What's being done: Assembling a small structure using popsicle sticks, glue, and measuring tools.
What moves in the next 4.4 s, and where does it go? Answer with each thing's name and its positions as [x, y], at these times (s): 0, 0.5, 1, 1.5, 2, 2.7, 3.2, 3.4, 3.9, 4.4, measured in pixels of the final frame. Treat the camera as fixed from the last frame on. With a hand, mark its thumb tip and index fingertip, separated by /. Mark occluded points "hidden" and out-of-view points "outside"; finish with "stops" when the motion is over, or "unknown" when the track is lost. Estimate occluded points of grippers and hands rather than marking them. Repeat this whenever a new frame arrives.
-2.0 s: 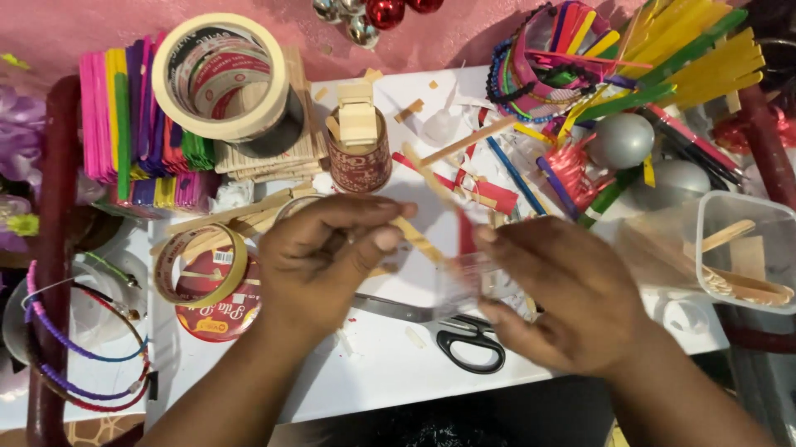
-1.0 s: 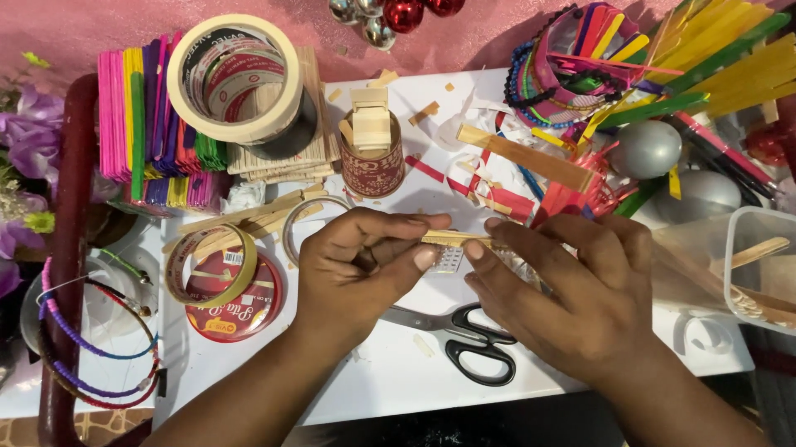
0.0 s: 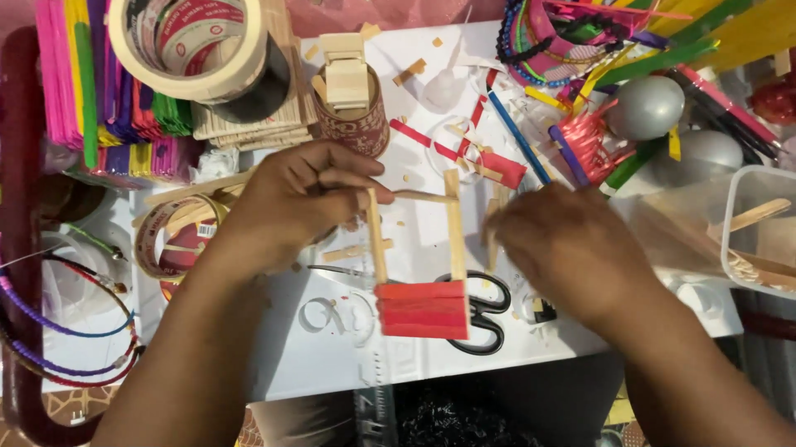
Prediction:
popsicle stick frame with red panel: [422, 296] [452, 287] [443, 288] [444, 288] [445, 287] [455, 289] [455, 266] [444, 267] stops
clear plastic ruler: [369, 341] [413, 323] [416, 326] [409, 323] [407, 321] [411, 367] [405, 346] [402, 308] [394, 301] [397, 295]
blue pencil: [519, 137] [511, 124] [578, 151] [601, 117] [522, 161] [530, 301] [569, 300] [579, 230] [534, 216] [520, 208]
black-handled scissors: [470, 310] [470, 310] [470, 310] [470, 310] [470, 310] [470, 323] [441, 318] stops
left hand: [359, 201]/[377, 177] [394, 221]/[411, 193] [404, 213]/[430, 182] [411, 245]/[412, 186] [412, 278]/[391, 215] [437, 325]/[421, 281] [444, 299]/[419, 259] [413, 267]/[381, 223] [390, 326]/[387, 208] [400, 327]/[407, 196]
right hand: [511, 234]/[492, 242] [538, 160]/[550, 165] [551, 166]/[557, 155] [567, 91]/[556, 123] [486, 157]/[463, 171] [504, 317]/[514, 305] [532, 299]/[529, 285] [551, 244]/[551, 217] [511, 239]/[515, 201] [494, 235]/[502, 192]

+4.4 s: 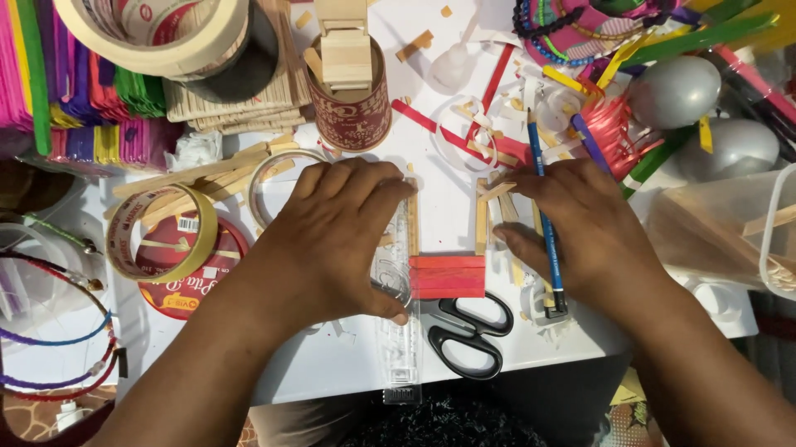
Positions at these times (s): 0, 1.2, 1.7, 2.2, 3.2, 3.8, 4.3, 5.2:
blue pencil: [545, 214] [540, 134] [529, 151] [535, 138] [527, 137] stops
right hand: [502, 231]/[513, 184] [485, 139]/[478, 132] [483, 164]/[475, 153] [503, 153]/[492, 145] [488, 160]/[475, 160] stops

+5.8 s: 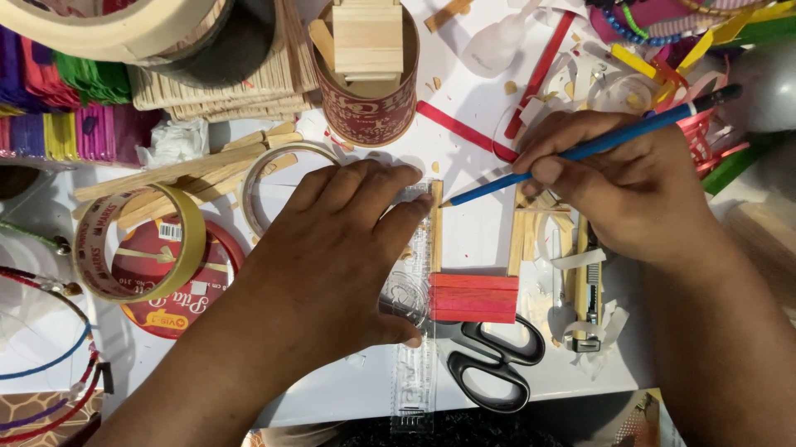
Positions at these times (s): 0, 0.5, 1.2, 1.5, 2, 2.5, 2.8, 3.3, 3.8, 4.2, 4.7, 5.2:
popsicle stick frame with red panel: [475, 288] [475, 288] [475, 288] [475, 288] [475, 288] [490, 283] [491, 276] [468, 265] [474, 267] stops
clear plastic ruler: [413, 308] [413, 308] [382, 310] [352, 324] [345, 382] stops
blue pencil: [593, 147] [595, 144] [686, 93] [686, 65] [588, 153] stops
short plain wooden stick: hidden hidden [383, 264] [383, 264] [404, 265] [460, 264] [417, 283] [402, 255] [409, 228] [414, 226] [415, 225] hidden
left hand: [412, 344]/[425, 197] [413, 344]/[423, 197] [371, 338]/[406, 179] [371, 339]/[372, 195] [393, 261]/[374, 246] [440, 248]/[461, 191] [413, 234]/[421, 207] [392, 217]/[411, 187] [398, 203]/[407, 198] [397, 194]/[415, 196] [402, 193]/[418, 188] [406, 203]/[421, 196]
right hand: [534, 168]/[518, 169] [536, 163]/[522, 170] [651, 81]/[644, 142] [625, 88]/[629, 101] [727, 108]/[708, 95] [483, 329]/[529, 308] [509, 318]/[528, 279] [502, 294]/[485, 232] [502, 290]/[496, 243] stops

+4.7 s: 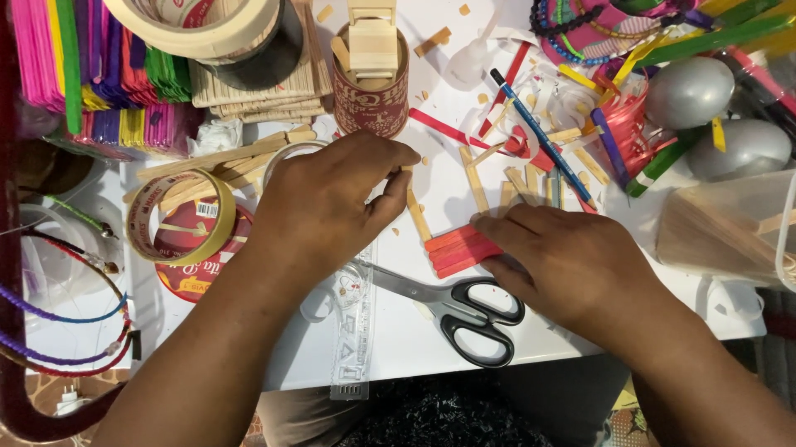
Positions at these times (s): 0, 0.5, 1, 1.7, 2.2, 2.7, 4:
short plain wooden stick: [408, 181] hidden hidden [458, 188] [416, 171] [409, 174] [407, 177]
left hand: [398, 168]/[411, 163] [401, 181]/[413, 173] [410, 169]/[406, 179] [422, 208]/[382, 200] [418, 187]/[416, 179] [408, 183]/[405, 178] [404, 185]/[390, 189]
right hand: [486, 257]/[478, 222] [482, 257]/[478, 220] [486, 256]/[478, 223] [518, 177]/[517, 146] [431, 157]/[427, 168] [437, 169]/[422, 175] [432, 167]/[425, 179]

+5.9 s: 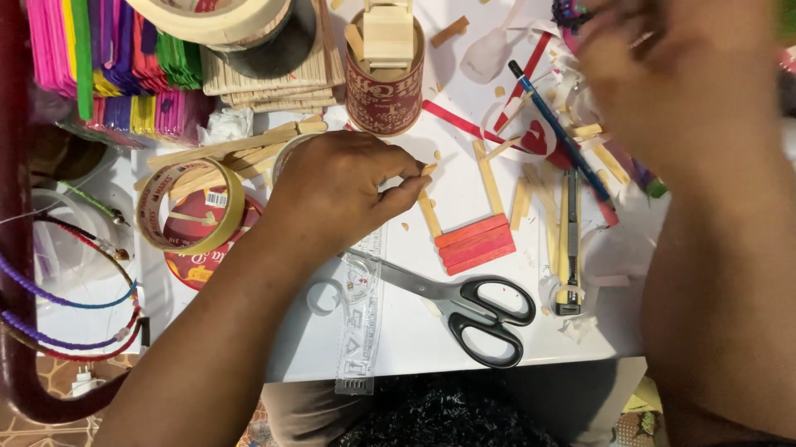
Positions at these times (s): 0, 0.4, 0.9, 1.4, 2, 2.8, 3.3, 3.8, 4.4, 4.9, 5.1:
small white glue bottle: [486, 56] [488, 53] [566, 21] [639, 238] [583, 242] [551, 228] [545, 227] [546, 230] [537, 251] [522, 262] [520, 262]
right hand: [624, 27]/[600, 26] [485, 79]/[508, 54] [606, 4]/outside [626, 268]/[635, 210] [577, 259]/[585, 227] [545, 247]/[550, 208] [545, 248]/[545, 211] [540, 247]/[546, 216] [535, 251]/[508, 220] [513, 267]/[526, 239] [509, 266]/[523, 242]

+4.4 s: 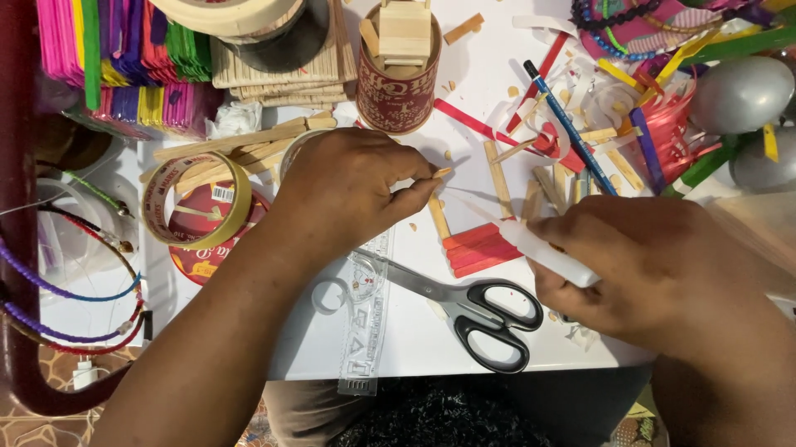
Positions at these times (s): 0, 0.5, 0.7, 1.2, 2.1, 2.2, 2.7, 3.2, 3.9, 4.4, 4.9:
small white glue bottle: [551, 256] [533, 266] [531, 265] [528, 265] [528, 264] [529, 264] [526, 265] [529, 263] [526, 265] stops
right hand: [546, 255]/[519, 222] [523, 270]/[538, 242] [519, 269]/[534, 245] [516, 273]/[547, 257] [517, 271]/[532, 245] [517, 271]/[531, 247] [513, 273]/[522, 245] [519, 271]/[530, 243] [514, 271]/[518, 241] [512, 269]/[508, 235] [514, 274]/[526, 249]

